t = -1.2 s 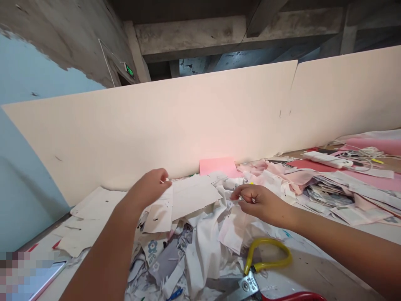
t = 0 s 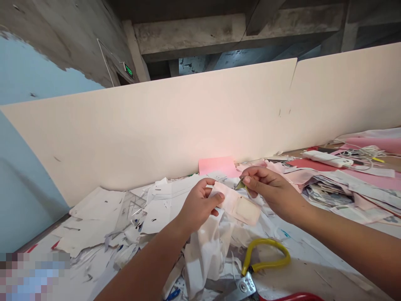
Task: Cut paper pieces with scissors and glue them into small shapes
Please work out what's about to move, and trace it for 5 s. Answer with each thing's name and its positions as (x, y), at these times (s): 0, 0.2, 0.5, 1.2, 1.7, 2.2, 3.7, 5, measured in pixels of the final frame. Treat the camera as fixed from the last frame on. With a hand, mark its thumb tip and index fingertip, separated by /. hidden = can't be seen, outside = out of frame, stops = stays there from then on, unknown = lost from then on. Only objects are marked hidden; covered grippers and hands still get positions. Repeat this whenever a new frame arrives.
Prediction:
small pale pink rectangular piece: (237, 205) (235, 210) (237, 216) (235, 214) (238, 217) (238, 220) (235, 214) (235, 213)
tiny white paper scrap: (242, 184) (235, 188) (239, 189) (237, 191) hidden hidden hidden hidden
left hand: (223, 193)/(219, 186) (224, 192)/(222, 184) (226, 196)/(229, 184) (226, 197)/(219, 183) (227, 201)/(221, 185) (230, 202)/(225, 187) (224, 192)/(224, 192) (225, 199)/(225, 187)
right hand: (244, 179)/(244, 182) (242, 187)/(241, 185) (239, 190)/(244, 192) (237, 190)/(239, 192) (234, 193)/(239, 196) (237, 198)/(234, 200) (241, 188)/(239, 183) (236, 197)/(238, 201)

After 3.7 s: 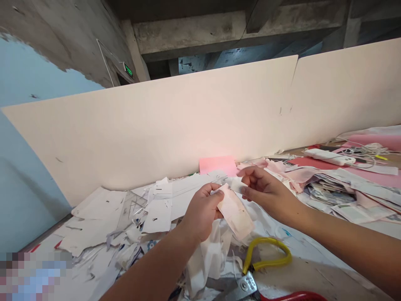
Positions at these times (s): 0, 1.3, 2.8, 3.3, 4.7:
left hand: (225, 191)/(224, 191) (226, 197)/(225, 186) (226, 197)/(224, 187) (227, 203)/(222, 188) (220, 200)/(215, 190)
right hand: (241, 187)/(239, 182) (237, 196)/(239, 200) (237, 193)/(234, 193) (231, 196)/(233, 196) (230, 212)/(230, 206)

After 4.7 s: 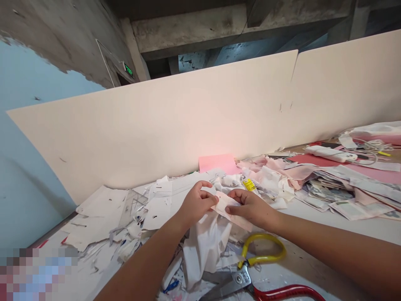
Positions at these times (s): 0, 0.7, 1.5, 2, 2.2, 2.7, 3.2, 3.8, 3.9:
small pale pink rectangular piece: (227, 207) (224, 196) (225, 196) (222, 194) (223, 193) (228, 194) (226, 197) (225, 200) (226, 196)
left hand: (217, 198)/(212, 188) (213, 195)/(207, 195) (219, 203)/(215, 198) (217, 198)/(213, 195) (217, 197)/(215, 194) (230, 212)/(230, 196) (223, 203)/(219, 195) (228, 211)/(217, 192) (230, 215)/(222, 191)
right hand: (226, 209)/(227, 204) (227, 200)/(232, 189) (227, 196)/(234, 188) (229, 192)/(229, 192) (231, 192)/(228, 196) (232, 195)/(225, 188) (230, 196)/(223, 195) (229, 195)/(228, 192) (232, 192)/(233, 191)

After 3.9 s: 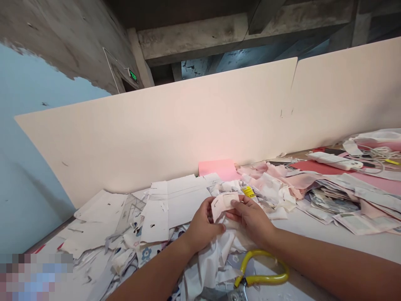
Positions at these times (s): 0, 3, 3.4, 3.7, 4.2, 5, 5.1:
scissors with red and yellow handles: (249, 285) hidden (259, 209) (256, 213) (255, 217) stops
small pale pink rectangular piece: (224, 205) (212, 201) (210, 196) (208, 192) stops
left hand: (227, 226)/(220, 200) (212, 210)/(212, 204) (214, 202)/(213, 204) (211, 198)/(211, 202) stops

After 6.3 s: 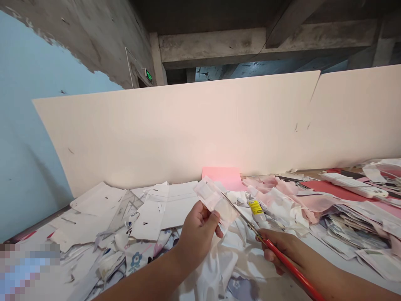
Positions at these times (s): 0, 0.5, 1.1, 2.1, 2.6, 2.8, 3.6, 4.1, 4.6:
small pale pink rectangular piece: (216, 203) (216, 203) (218, 204) (225, 212) (224, 213) (223, 212) (235, 224) (235, 224) (239, 230)
left hand: (219, 210)/(217, 215) (218, 210)/(217, 216) (219, 211)/(219, 216) (225, 217)/(225, 219) (218, 212)/(221, 225) (219, 210)/(220, 226) (230, 223)/(234, 239) (230, 222)/(234, 238) (234, 226)/(234, 245)
right hand: (262, 249)/(274, 260) (262, 248)/(276, 260) (266, 258)/(265, 257) (264, 250)/(279, 260) (261, 251)/(278, 262) (265, 262)/(274, 266) (263, 257)/(272, 264) (262, 258)/(277, 266) (266, 259)/(268, 265)

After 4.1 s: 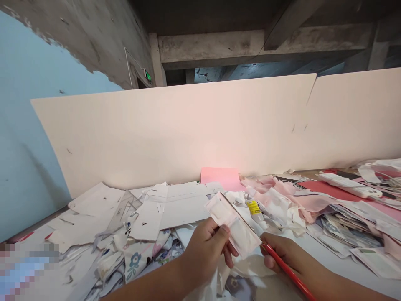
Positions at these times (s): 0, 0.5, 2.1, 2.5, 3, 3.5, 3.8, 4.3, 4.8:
small pale pink rectangular piece: (233, 224) (237, 229) (234, 228) (223, 215) (224, 217) (225, 217) (224, 218) (222, 215) (208, 204)
left hand: (229, 222)/(232, 238) (232, 226)/(232, 244) (227, 223)/(231, 240) (218, 213)/(220, 228) (220, 215)/(221, 229) (220, 215)/(221, 231) (220, 215)/(222, 232) (217, 213)/(220, 230) (206, 205)/(208, 219)
right hand: (259, 257)/(274, 265) (263, 258)/(265, 264) (266, 255)/(263, 253) (260, 262)/(271, 264) (260, 262)/(278, 269) (260, 258)/(278, 269) (258, 258)/(277, 268) (266, 258)/(266, 257) (263, 262)/(275, 268)

